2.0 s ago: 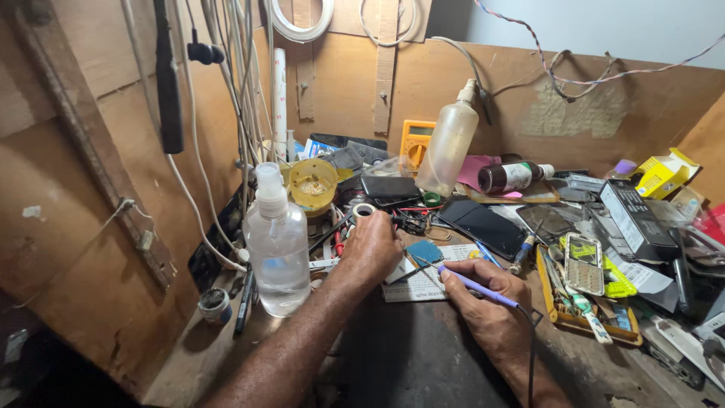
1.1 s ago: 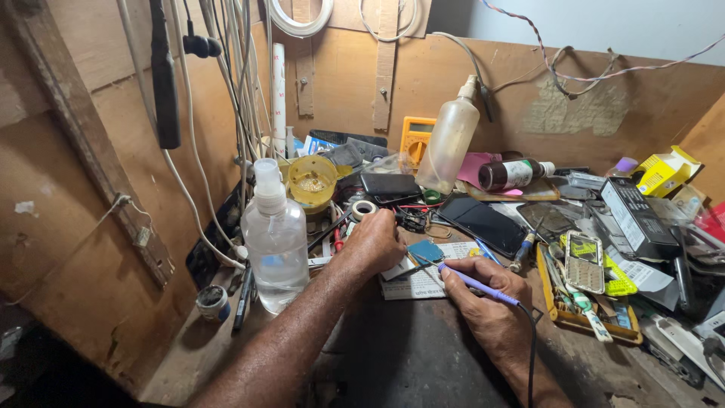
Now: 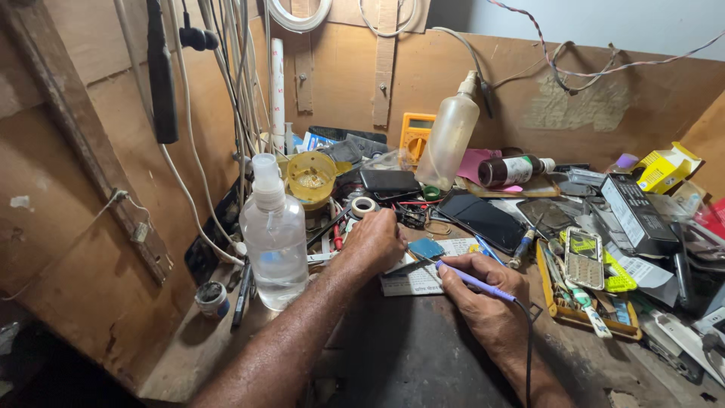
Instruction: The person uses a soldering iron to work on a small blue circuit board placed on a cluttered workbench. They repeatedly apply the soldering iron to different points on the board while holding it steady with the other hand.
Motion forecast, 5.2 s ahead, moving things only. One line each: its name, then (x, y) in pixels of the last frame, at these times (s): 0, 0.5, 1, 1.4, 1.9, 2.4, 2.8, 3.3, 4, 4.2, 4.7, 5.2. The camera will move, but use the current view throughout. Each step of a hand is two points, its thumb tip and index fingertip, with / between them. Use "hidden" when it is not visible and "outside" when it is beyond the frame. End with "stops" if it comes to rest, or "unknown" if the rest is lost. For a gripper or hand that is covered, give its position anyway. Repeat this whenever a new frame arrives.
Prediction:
purple soldering iron: (473, 281) (473, 282) (475, 284) (476, 285) (478, 286) (481, 289) (483, 291) stops
right hand: (442, 272)/(442, 265) (442, 272)/(442, 263) (443, 273)/(443, 265) (443, 273)/(444, 265) (446, 277)/(446, 269) (449, 276)/(450, 270) (451, 277)/(452, 271) (452, 279)/(453, 273) (456, 279)/(459, 273) (452, 279)/(455, 274) (453, 279)/(456, 272) (455, 274)/(461, 267)

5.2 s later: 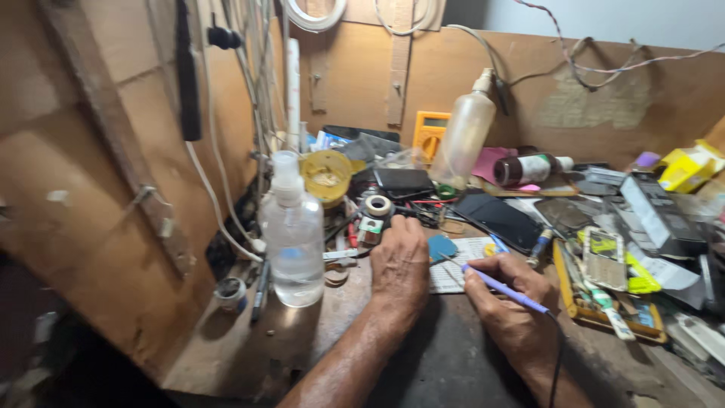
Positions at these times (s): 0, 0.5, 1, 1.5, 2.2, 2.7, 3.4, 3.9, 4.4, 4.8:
purple soldering iron: (503, 289) (503, 286) (495, 284) (490, 285) (491, 284) (489, 284) (489, 286) stops
left hand: (413, 247)/(414, 237) (416, 249)/(408, 239) (406, 274)/(400, 257) (415, 269)/(400, 253) (414, 240)/(411, 238) (417, 243)/(403, 233) (425, 249)/(409, 245) (423, 246)/(413, 242) stops
right hand: (469, 274)/(476, 267) (469, 271)/(473, 261) (463, 274)/(465, 261) stops

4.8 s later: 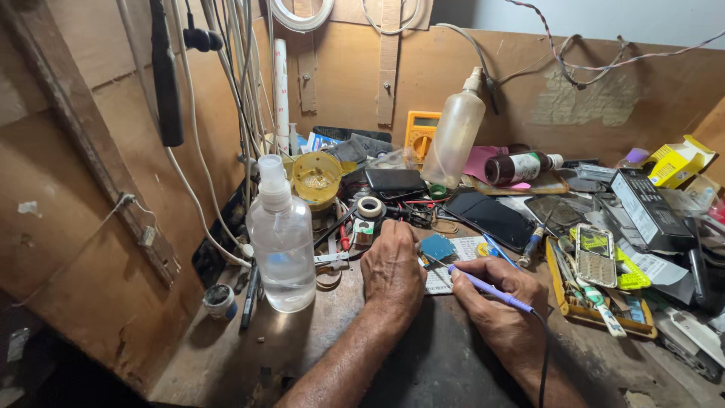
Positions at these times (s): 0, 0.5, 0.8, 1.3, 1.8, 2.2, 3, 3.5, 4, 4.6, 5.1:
left hand: (413, 249)/(412, 243) (414, 245)/(410, 243) (412, 251)/(411, 242) (408, 253)/(410, 243) (409, 253)/(409, 242) (415, 248)/(410, 241) (410, 244)/(401, 233) (396, 240)/(391, 230) (401, 241)/(395, 241) (402, 243)/(388, 235) (406, 247)/(387, 230)

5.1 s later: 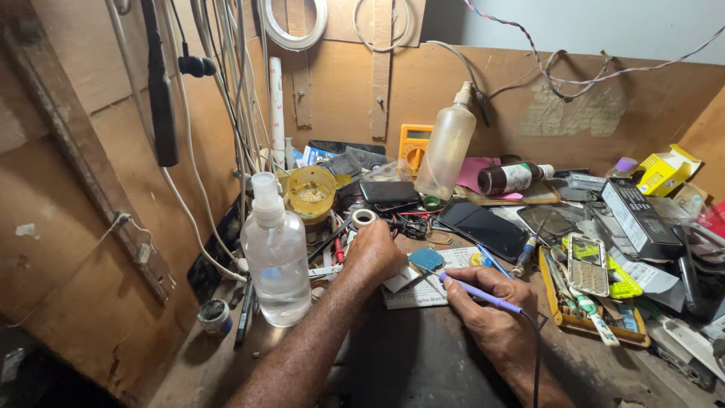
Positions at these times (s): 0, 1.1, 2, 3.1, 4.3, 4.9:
purple soldering iron: (478, 294) (478, 294) (478, 297) (486, 300) (495, 302) (486, 295)
left hand: (402, 258)/(383, 241) (410, 258)/(388, 247) (406, 258)/(404, 254) (400, 265)/(403, 254) (399, 264)/(403, 253) (412, 286)/(393, 256)
right hand: (449, 284)/(447, 275) (448, 285)/(446, 276) (448, 286)/(447, 276) (456, 289)/(457, 280) (461, 289)/(463, 284) (457, 286)/(457, 278)

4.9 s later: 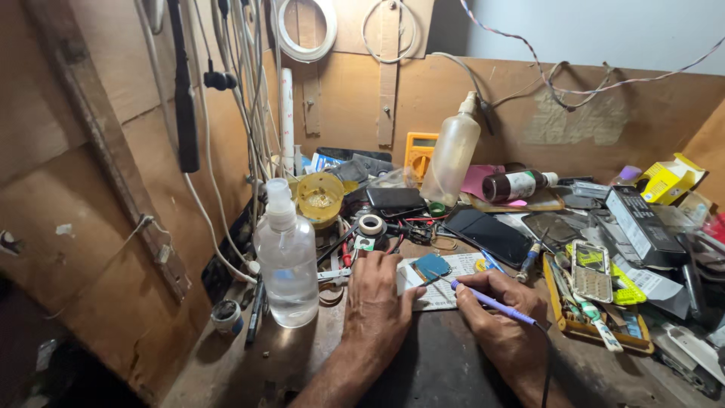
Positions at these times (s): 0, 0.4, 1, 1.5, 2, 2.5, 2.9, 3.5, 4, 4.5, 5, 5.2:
left hand: (417, 292)/(399, 261) (409, 279)/(399, 258) (409, 257)/(397, 254) (407, 261)/(395, 248) (411, 263)/(395, 257) (413, 267)/(402, 260) (411, 267)/(402, 258) stops

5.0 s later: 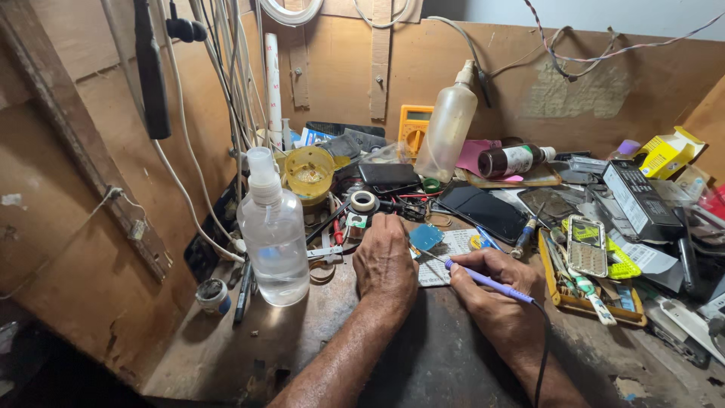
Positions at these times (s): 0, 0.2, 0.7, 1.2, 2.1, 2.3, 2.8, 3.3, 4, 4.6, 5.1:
left hand: (400, 244)/(399, 233) (400, 246)/(399, 233) (401, 245)/(400, 233) (396, 244)/(401, 234) (397, 245)/(400, 234) (397, 245)/(400, 234) (401, 249)/(391, 233) (398, 269)/(393, 254) (401, 258)/(393, 241) (401, 238)/(384, 229) (400, 238)/(386, 228)

